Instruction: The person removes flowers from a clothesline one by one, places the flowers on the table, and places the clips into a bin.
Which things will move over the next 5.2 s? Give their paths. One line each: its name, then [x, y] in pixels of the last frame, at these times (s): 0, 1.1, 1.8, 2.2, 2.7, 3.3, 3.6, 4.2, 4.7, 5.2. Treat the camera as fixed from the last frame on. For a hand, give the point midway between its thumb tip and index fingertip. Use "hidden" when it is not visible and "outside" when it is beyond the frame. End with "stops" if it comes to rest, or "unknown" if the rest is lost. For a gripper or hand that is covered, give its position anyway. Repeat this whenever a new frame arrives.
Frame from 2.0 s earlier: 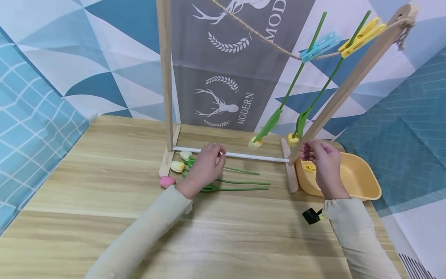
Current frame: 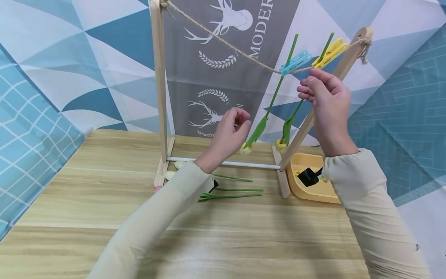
light blue clothespin: [295, 63] [295, 62] [294, 62] [296, 61] [298, 63] [297, 65] [296, 66] [312, 52] [332, 61] [333, 91]
pale yellow tulip: [273, 99] [273, 99] [276, 99] [279, 96] [279, 97] [278, 96] [278, 96] [273, 94] [255, 116] [233, 140]
left hand: [245, 120] [264, 99] [275, 92] [279, 94] [283, 93] [285, 91] [284, 91] [274, 100] [262, 119] [257, 139]
right hand: [306, 71] [308, 51] [307, 48] [307, 47] [306, 48] [304, 52] [305, 54] [325, 42] [344, 54] [342, 84]

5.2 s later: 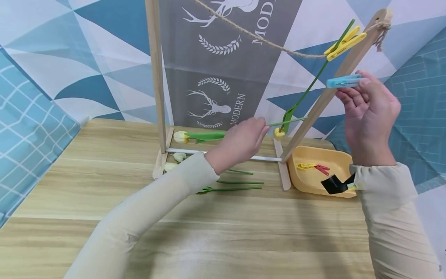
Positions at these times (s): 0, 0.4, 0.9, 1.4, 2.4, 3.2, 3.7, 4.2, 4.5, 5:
light blue clothespin: [344, 81] [340, 108] [334, 134] [332, 148] hidden [314, 166] [310, 168] [305, 171] [303, 172] [302, 173]
pale yellow tulip: [236, 133] [223, 143] [215, 153] [208, 164] [201, 176] [200, 190] [201, 193] stops
left hand: [261, 132] [254, 145] [244, 157] [235, 166] [228, 180] [226, 194] [226, 196] [228, 199] [226, 200] [222, 201]
right hand: [357, 73] [353, 99] [343, 127] [342, 144] unknown

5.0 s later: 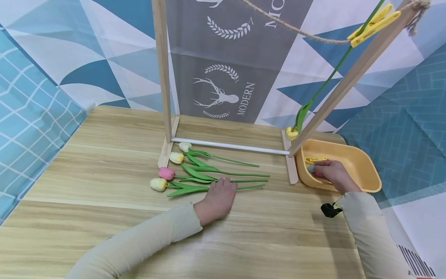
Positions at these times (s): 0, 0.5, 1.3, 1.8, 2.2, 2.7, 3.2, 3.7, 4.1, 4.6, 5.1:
pale yellow tulip: [206, 188] [206, 188] [206, 189] [206, 190] [206, 189] [217, 192] stops
left hand: [227, 194] [228, 193] [226, 193] [226, 193] [226, 193] [226, 188] [234, 181] [266, 133] [294, 94] [317, 75] [336, 66]
right hand: [311, 167] [311, 171] [313, 175] [313, 175] [313, 175] [318, 163] [331, 139] [360, 96] [390, 43] [407, 2] outside

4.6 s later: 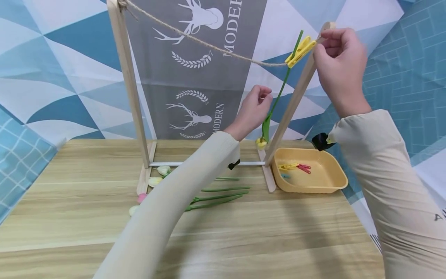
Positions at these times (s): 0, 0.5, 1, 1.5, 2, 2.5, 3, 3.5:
yellow tulip: [279, 95] [281, 93] [281, 93] [281, 92] [280, 93] [280, 92] [276, 91] [267, 97]
left hand: [269, 93] [282, 84] [286, 77] [287, 77] [288, 78] [291, 76] [292, 74] [280, 86]
right hand: [318, 36] [318, 33] [315, 34] [304, 39] [304, 49] [304, 44] [304, 41] [316, 36]

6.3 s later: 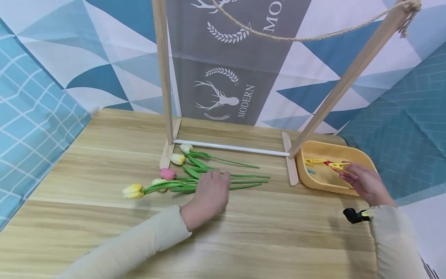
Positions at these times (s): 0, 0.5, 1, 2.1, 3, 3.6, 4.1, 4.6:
yellow clothespin: hidden [335, 168] [331, 170] [324, 174] stops

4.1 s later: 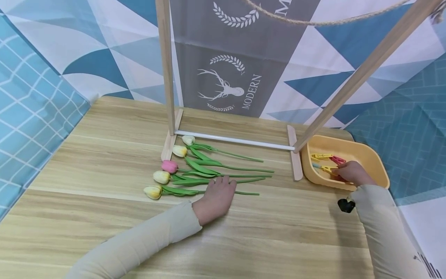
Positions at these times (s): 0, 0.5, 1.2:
right hand: [333, 173] [332, 173] [335, 163]

